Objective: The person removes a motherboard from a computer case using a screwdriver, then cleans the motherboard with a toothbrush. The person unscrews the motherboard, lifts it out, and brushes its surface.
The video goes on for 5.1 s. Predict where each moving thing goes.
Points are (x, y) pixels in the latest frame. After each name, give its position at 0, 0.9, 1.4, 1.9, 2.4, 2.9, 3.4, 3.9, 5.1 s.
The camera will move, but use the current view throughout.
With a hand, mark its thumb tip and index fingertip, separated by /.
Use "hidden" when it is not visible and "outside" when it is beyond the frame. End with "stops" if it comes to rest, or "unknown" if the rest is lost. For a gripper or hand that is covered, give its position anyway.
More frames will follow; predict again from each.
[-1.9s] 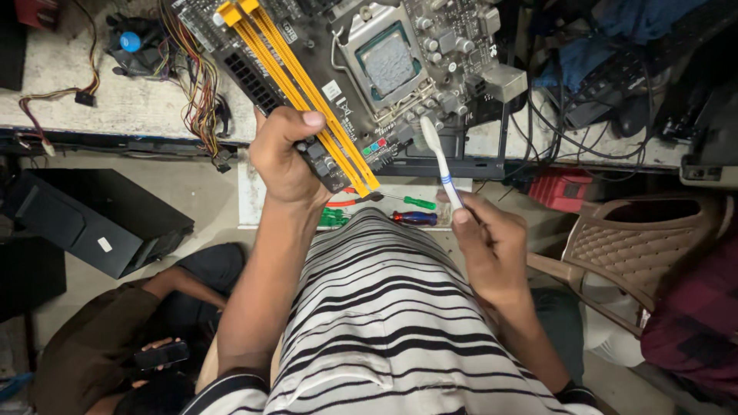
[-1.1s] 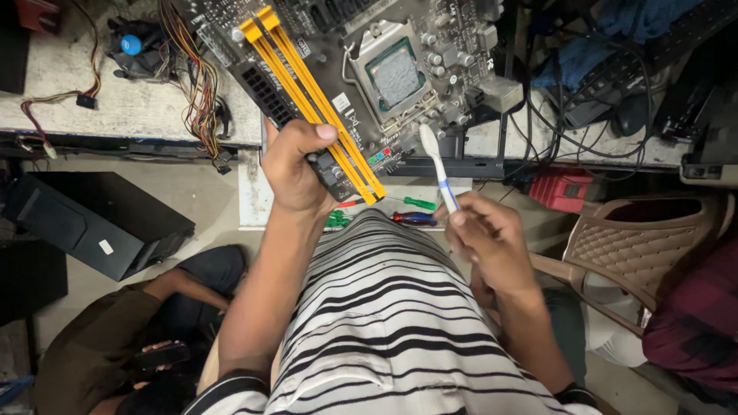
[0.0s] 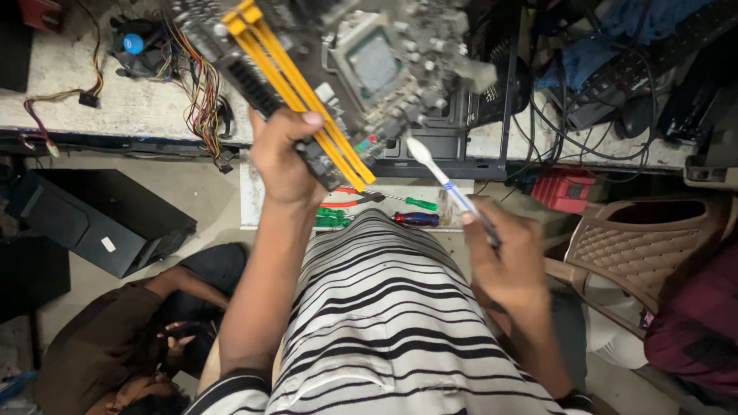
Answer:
white and blue toothbrush: (449, 186) (444, 172) (440, 174) (444, 179) (438, 180) (435, 183) (431, 188) (437, 186) (463, 172)
left hand: (306, 119)/(292, 88) (304, 120)/(294, 87) (307, 116)/(295, 80) (312, 116)/(301, 80) (305, 115)/(295, 84) (300, 112)/(289, 79) (290, 113)/(282, 78) stops
right hand: (469, 212)/(468, 201) (457, 200)/(455, 186) (450, 201)/(443, 187) (448, 200)/(442, 192) (445, 204)/(436, 196) (441, 203)/(435, 194) (442, 210)/(433, 200) (445, 210)/(440, 200) (466, 195)/(465, 180)

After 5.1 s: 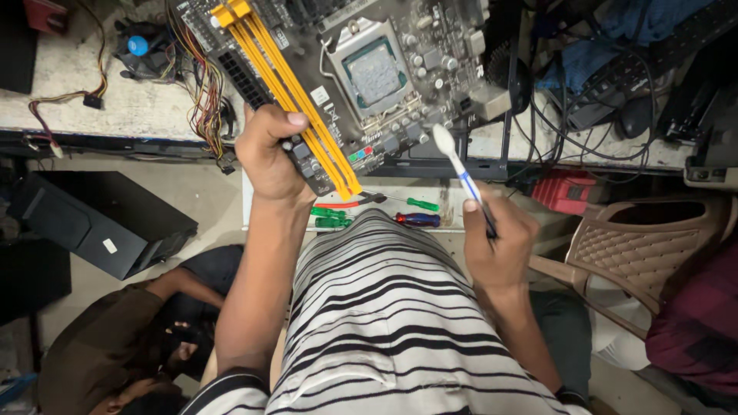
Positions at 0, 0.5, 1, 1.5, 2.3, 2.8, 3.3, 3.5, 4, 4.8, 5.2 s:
white and blue toothbrush: (465, 178) (457, 183) (455, 182) (451, 179) (483, 188) (466, 173) (464, 180) (449, 188) (458, 183) (468, 183) (448, 184)
left hand: (293, 118)/(299, 81) (298, 122)/(294, 89) (291, 124)/(286, 88) (291, 128)/(285, 93) (296, 123)/(291, 90) (297, 123)/(292, 84) (295, 112)/(286, 75) (294, 113)/(287, 80) (300, 116)/(288, 83) (299, 121)/(283, 80) (311, 125)/(292, 95)
right hand: (468, 200)/(467, 186) (468, 204)/(463, 186) (468, 203)/(463, 182) (461, 200)/(458, 180) (491, 208)/(494, 198) (479, 198)/(479, 194) (472, 198)/(477, 194) (461, 205)/(466, 201) (468, 203)/(473, 201) (468, 210)/(457, 205) (458, 205)/(453, 198)

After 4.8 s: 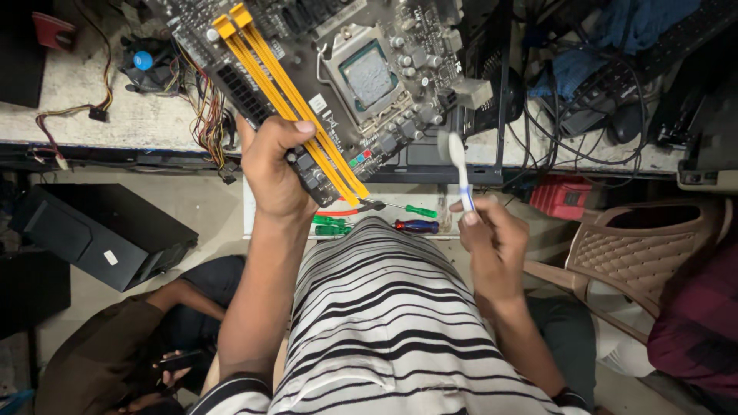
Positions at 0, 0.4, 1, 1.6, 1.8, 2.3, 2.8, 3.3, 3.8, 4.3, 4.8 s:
motherboard with yellow RAM slots: (327, 66) (340, 71) (345, 72) (350, 75) (349, 75) (341, 72) (341, 73) (321, 65) (319, 68) (323, 73) (332, 79)
white and blue toothbrush: (465, 188) (446, 188) (434, 196) (458, 181) (470, 177) (463, 188) (459, 183) (460, 190) (478, 186) (488, 184) (474, 178)
left hand: (299, 128)/(284, 88) (312, 132)/(293, 103) (319, 133)/(300, 105) (322, 140)/(303, 110) (320, 142)/(303, 108) (306, 136)/(297, 110) (307, 132)/(297, 93) (285, 125)/(281, 97) (276, 127)/(279, 92) (275, 136)/(271, 82) (286, 141)/(278, 80)
right hand: (465, 214)/(454, 210) (455, 209)/(450, 203) (444, 216)/(444, 210) (465, 202)/(465, 197) (476, 197)/(476, 191) (472, 206)/(472, 202) (465, 203)/(468, 194) (469, 209)/(470, 200) (474, 205)/(477, 195) (494, 196)/(493, 185) (481, 194)/(485, 187)

